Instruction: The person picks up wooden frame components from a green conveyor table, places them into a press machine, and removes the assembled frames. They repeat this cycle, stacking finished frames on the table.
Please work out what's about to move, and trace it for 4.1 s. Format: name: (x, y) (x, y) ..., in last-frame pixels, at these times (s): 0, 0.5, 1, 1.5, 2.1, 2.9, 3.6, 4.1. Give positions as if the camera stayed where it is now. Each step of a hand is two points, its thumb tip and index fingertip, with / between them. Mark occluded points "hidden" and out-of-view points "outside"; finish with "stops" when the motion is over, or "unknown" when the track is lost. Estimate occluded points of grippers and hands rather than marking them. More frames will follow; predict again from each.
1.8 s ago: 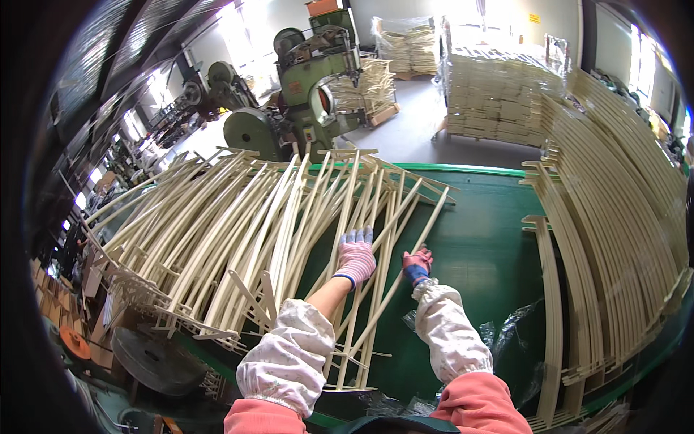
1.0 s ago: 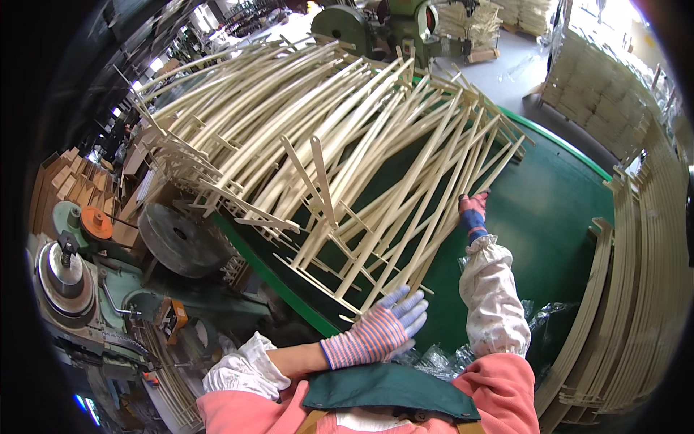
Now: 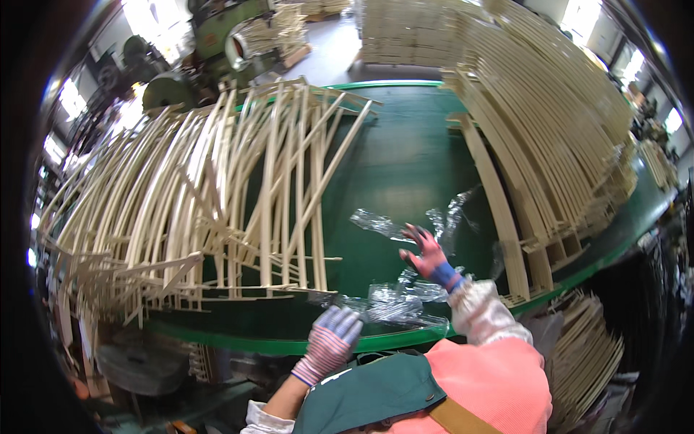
bunch of clear plastic wrap scraps: (393, 306) (410, 274) (367, 263) (374, 275) (342, 328) (368, 345) (419, 184) (157, 161)
cream hinged frame: (314, 179) (314, 179) (314, 179) (314, 179) (353, 177) (363, 186) (391, 157) (156, 170)
left hand: (356, 336)/(357, 317) (408, 294)/(403, 276) (384, 284)/(362, 270) (362, 300)/(354, 288) (330, 251)/(327, 232) (290, 288)/(283, 286) (304, 279)/(301, 285) (198, 330)/(183, 320)
right hand: (402, 251)/(407, 226) (420, 310)/(429, 276) (379, 289)/(366, 259) (355, 273)/(356, 270) (342, 328)/(341, 318) (388, 321)/(380, 313) (422, 172)/(418, 170) (183, 133)/(172, 151)

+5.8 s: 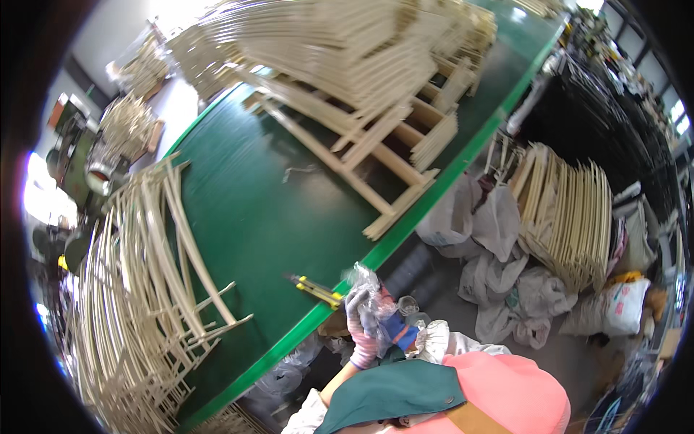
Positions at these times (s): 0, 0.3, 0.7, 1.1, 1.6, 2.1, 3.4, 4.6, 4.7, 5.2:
yellow and black utility knife: (317, 290) (317, 290) (317, 290) (317, 290) (317, 290) (308, 284) outside (216, 123) (220, 130) (220, 137)
bunch of clear plastic wrap scraps: (367, 291) (429, 259) (458, 216) hidden hidden hidden hidden hidden hidden hidden
bundle of cream frames: hidden hidden hidden hidden hidden hidden (314, 49) (247, 198) (244, 197) (228, 191)
left hand: (381, 315)/(360, 291) (422, 259)/(437, 259) (449, 236)/(438, 240) (433, 246)/(429, 247) (445, 239)/(438, 237) (350, 295)/(339, 283) (289, 13)/(270, 32) (229, 224)/(223, 221) (231, 229)/(223, 227) (238, 274)/(225, 264)
right hand: (364, 317)/(360, 300) (440, 294)/(442, 286) (456, 221)/(462, 220) (436, 232)/(437, 225) (453, 223)/(451, 216) (399, 284)/(387, 275) outside (218, 126)/(218, 118) (218, 132)/(215, 126) (216, 140)/(215, 143)

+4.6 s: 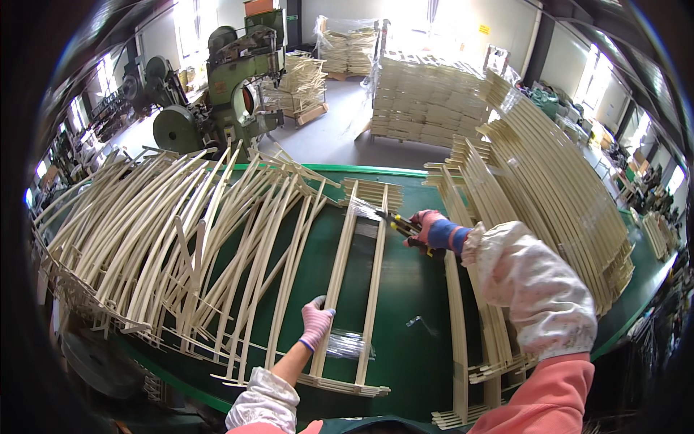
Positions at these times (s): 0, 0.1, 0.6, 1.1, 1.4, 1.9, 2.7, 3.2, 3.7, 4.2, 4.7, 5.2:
yellow and black utility knife: (401, 224) (394, 224) (385, 224) (365, 344) (369, 364) (380, 344) (403, 365) (547, 213) (558, 244) (567, 276) (594, 293) (585, 279)
left hand: (333, 310)/(329, 298) (332, 317)/(325, 304) (314, 368)/(310, 352) (312, 365)/(302, 350) (306, 364)/(294, 345) (316, 347)/(307, 325) (311, 335)/(303, 319) (520, 297)/(530, 270) (526, 301)/(538, 274) (521, 292)/(540, 266) (509, 287)/(524, 262) (467, 320)/(481, 294)
right hand: (408, 243)/(411, 230) (396, 236)/(396, 222) (384, 231)/(380, 231) (374, 354)/(365, 345) (376, 384)/(369, 370) (381, 361)/(376, 348) (407, 387)/(410, 360) (556, 233)/(557, 223) (507, 187)/(504, 183) (580, 283)/(576, 279) (604, 310)/(594, 298) (588, 300)/(583, 285)

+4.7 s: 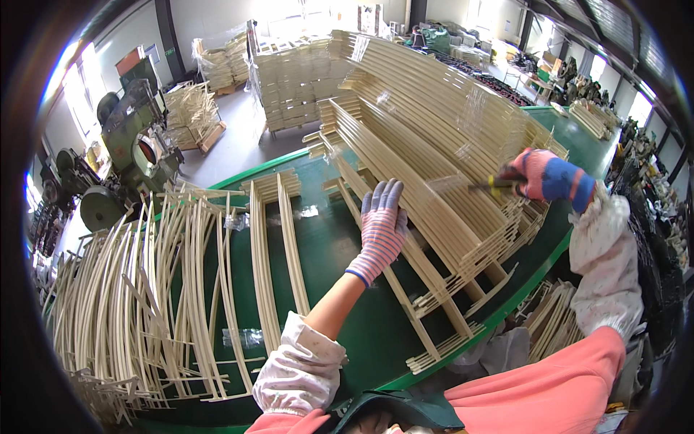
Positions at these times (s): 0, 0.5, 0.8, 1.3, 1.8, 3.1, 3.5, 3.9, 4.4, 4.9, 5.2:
yellow and black utility knife: (497, 184) (482, 175) (375, 343) (376, 349) stops
bundle of cream frames: (279, 255) (279, 255) (279, 255) (285, 275) (289, 290) (312, 301) stops
cream hinged frame: (146, 289) (146, 289) (146, 289) (146, 289) (146, 289) (149, 289) (149, 277) (163, 289) (169, 284) (165, 307) (159, 311)
left hand: (399, 214)/(400, 184) (362, 259)/(357, 230) (259, 314)/(248, 299) (287, 352)/(280, 357) (299, 393)/(294, 398) (161, 315)/(156, 307) (171, 329)/(158, 321) (135, 344)/(117, 325) (105, 329)/(101, 322) (105, 333)/(107, 332) (108, 322)/(102, 317)
right hand: (516, 197)/(499, 189) (496, 194)/(483, 182) (393, 354)/(383, 333) (311, 332)/(328, 310) (328, 336)/(343, 341) (191, 259)/(196, 255) (160, 269)/(163, 266) (163, 288)/(162, 263) (164, 275)/(161, 256) (172, 316)/(173, 293) (177, 333)/(174, 311)

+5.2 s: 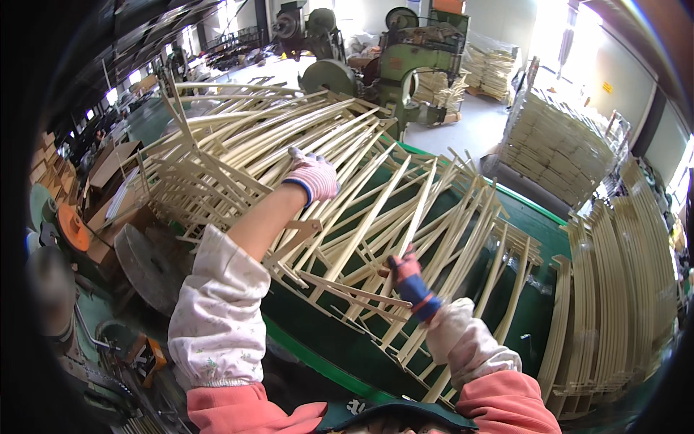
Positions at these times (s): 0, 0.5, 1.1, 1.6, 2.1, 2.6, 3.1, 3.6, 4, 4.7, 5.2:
cream hinged frame: (388, 226) (329, 172) (342, 198) (366, 213) (367, 224) (374, 205) (374, 205) (374, 205) (374, 205) hidden hidden
cream two-rail frame: hidden hidden (487, 328) (483, 342) (501, 336) (565, 320) (566, 306) (583, 280) (563, 395) outside outside
cream two-rail frame: hidden hidden (491, 330) (502, 345) (514, 340) (576, 317) (580, 299) (612, 281) (649, 282) (357, 432) outside
left hand: (340, 184)/(327, 170) (377, 256)/(382, 221) (364, 268)/(344, 255) (364, 310)/(365, 290) (366, 283)/(363, 258) (358, 246)/(357, 224) (477, 432)/(488, 411) (459, 425)/(463, 416) outside outside outside
right hand: (387, 258)/(400, 239) (373, 325)/(372, 301) (437, 412)/(444, 401) (463, 419)/(459, 418) (475, 409)/(481, 409) (578, 387)/(580, 392) (586, 372)/(586, 374) (626, 360)/(621, 360) unknown

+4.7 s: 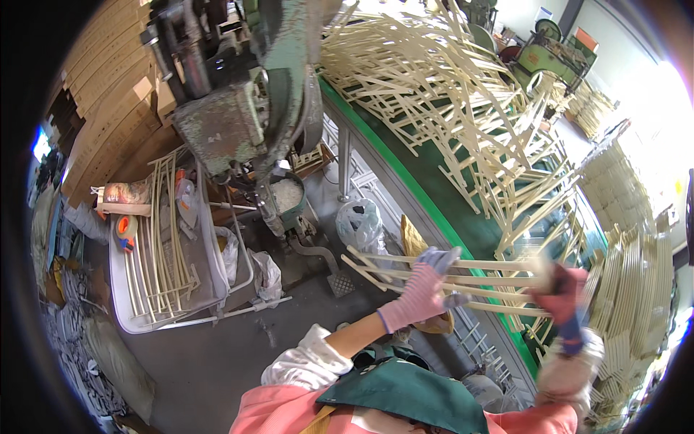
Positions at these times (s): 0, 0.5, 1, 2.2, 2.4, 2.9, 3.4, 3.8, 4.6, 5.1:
cream two-rail frame: (466, 288) (352, 289) (304, 290) (213, 309) (243, 305) (279, 282) (284, 258) (280, 260) (286, 252) (264, 265)
cream two-rail frame: (472, 277) (363, 282) (311, 282) (400, 259) (433, 221) (336, 234) (308, 235) (317, 233) (313, 230) (314, 227)
left hand: (466, 296)/(462, 252) (336, 264)/(337, 255) (304, 254)/(304, 252) (203, 270)/(220, 284) (244, 258)/(257, 273) (274, 232)/(282, 243) (269, 207)/(272, 221) (276, 211)/(276, 223) (263, 227)/(274, 231) (259, 224)/(261, 217)
right hand: (535, 304)/(547, 280) (353, 272)/(343, 269) (313, 285)/(312, 280) (511, 177)/(507, 173) (553, 132)/(550, 127) (340, 240)/(322, 238) (316, 223)/(296, 224) (302, 214)/(298, 207) (306, 210)/(305, 207) (283, 211)/(279, 212)

